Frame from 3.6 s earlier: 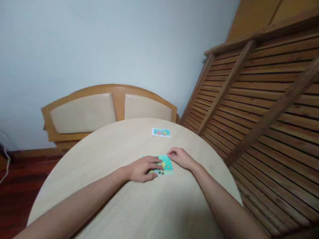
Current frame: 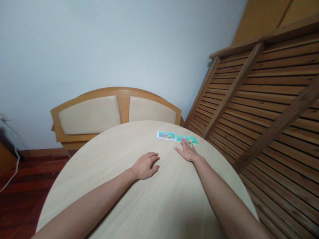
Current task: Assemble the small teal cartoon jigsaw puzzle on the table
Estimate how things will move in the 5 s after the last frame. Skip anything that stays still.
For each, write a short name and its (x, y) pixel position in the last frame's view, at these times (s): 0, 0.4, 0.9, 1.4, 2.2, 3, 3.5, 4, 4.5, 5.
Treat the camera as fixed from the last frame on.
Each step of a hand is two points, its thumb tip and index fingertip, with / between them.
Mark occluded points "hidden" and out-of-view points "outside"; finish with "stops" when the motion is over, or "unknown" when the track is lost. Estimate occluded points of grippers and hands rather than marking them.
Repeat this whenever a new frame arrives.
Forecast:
small teal cartoon jigsaw puzzle: (187, 141) (187, 140) (187, 140) (187, 140) (189, 150) (166, 165) (166, 169) (166, 170) stops
right hand: (175, 147)/(180, 142) (170, 157)/(174, 148) unknown

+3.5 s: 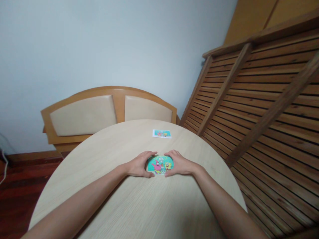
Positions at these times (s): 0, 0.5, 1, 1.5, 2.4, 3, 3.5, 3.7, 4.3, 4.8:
small teal cartoon jigsaw puzzle: (160, 165) (161, 166) (162, 167) (162, 167) (163, 169) (161, 165) (158, 165) (151, 165) (146, 166) (152, 162)
left hand: (152, 177)/(157, 153) (152, 178)/(159, 154) (153, 179)/(159, 154) (155, 178)/(159, 154) (160, 181)/(163, 161) (154, 165)/(160, 160) (151, 147)/(152, 148) (148, 144)/(151, 146) (139, 139)/(146, 143) (151, 151)/(152, 148)
right hand: (166, 178)/(164, 155) (166, 179)/(165, 158) (165, 160)/(163, 156) (162, 157)/(162, 152) (163, 154)/(162, 150) (163, 177)/(157, 161) (161, 157)/(155, 155) (148, 183)/(148, 156) (141, 175)/(143, 158) (151, 161)/(153, 162)

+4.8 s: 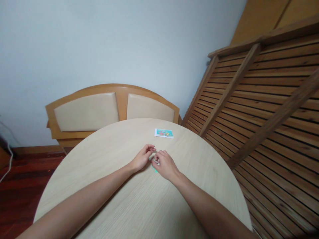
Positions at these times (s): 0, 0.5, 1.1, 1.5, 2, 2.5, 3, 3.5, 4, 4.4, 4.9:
small teal cartoon jigsaw puzzle: (155, 161) (163, 165) (161, 166) (161, 166) (159, 167) stops
left hand: (154, 151)/(154, 148) (160, 169)/(162, 155) (151, 168)/(156, 157) (151, 171)/(157, 158) (147, 171)/(146, 163) (147, 171)/(146, 164) (141, 170)/(141, 167) (146, 163)/(144, 162) (138, 173)/(140, 166) (142, 167)/(143, 166) (147, 172)/(152, 165)
right hand: (153, 161)/(155, 161) (163, 155)/(164, 153) (168, 169)/(165, 164) (165, 161)/(163, 156) (174, 177)/(173, 166) (173, 171)/(170, 168) (170, 161)/(166, 163) (167, 157)/(166, 159) (167, 159)/(167, 158) (168, 160)/(167, 157) (165, 160)/(165, 160)

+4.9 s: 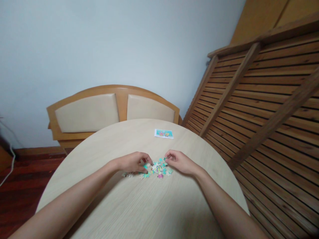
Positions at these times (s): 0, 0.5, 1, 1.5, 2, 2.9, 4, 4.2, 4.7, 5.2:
small teal cartoon jigsaw puzzle: (157, 169) (157, 169) (153, 168) (149, 170) (151, 167) (151, 167) (155, 167) (157, 166) stops
left hand: (146, 173)/(151, 165) (158, 164)/(154, 167) (143, 172)/(145, 165) (141, 172)/(145, 168) (142, 170)/(144, 168) (146, 168)/(148, 165) (129, 174)/(136, 169) (138, 168)/(145, 169) (148, 167)/(152, 168) (157, 172)/(158, 168)
right hand: (164, 161)/(165, 160) (155, 164)/(158, 163) (154, 173)/(153, 164) (151, 171)/(148, 170) (150, 173)/(150, 169) (151, 169)/(152, 169) (164, 162)/(162, 160) (165, 157)/(164, 154) (161, 169)/(159, 164) (166, 165)/(161, 162)

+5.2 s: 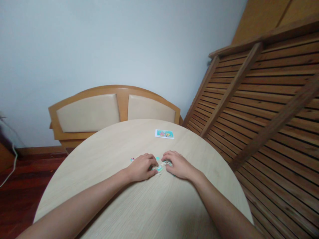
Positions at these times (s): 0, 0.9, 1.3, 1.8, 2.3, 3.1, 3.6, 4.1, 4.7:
left hand: (157, 172)/(158, 168) (156, 174)/(156, 169) (159, 171)/(156, 173) (148, 175)/(151, 164) (150, 165)/(153, 166) (158, 172)/(158, 169) (161, 176)/(161, 173) (157, 163)/(156, 165) (132, 177)/(139, 167)
right hand: (167, 166)/(161, 162) (161, 174)/(159, 169) (159, 170)/(159, 169) (168, 168)/(166, 161) (172, 160)/(169, 159) (166, 172)/(164, 167) (166, 168)/(165, 163) (162, 162)/(161, 158) (169, 173)/(165, 167)

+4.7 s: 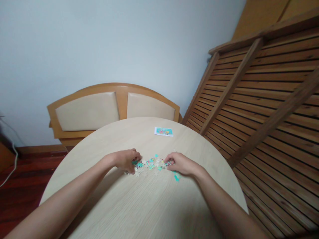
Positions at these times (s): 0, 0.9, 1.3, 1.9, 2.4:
left hand: (132, 173)/(139, 164) (135, 163)/(135, 164) (137, 162)/(140, 161) (128, 172)/(130, 171) (138, 172)/(143, 171)
right hand: (169, 169)/(164, 164) (174, 167)/(172, 153) (179, 183)/(169, 162) (171, 168)/(167, 166) (165, 164)/(162, 160)

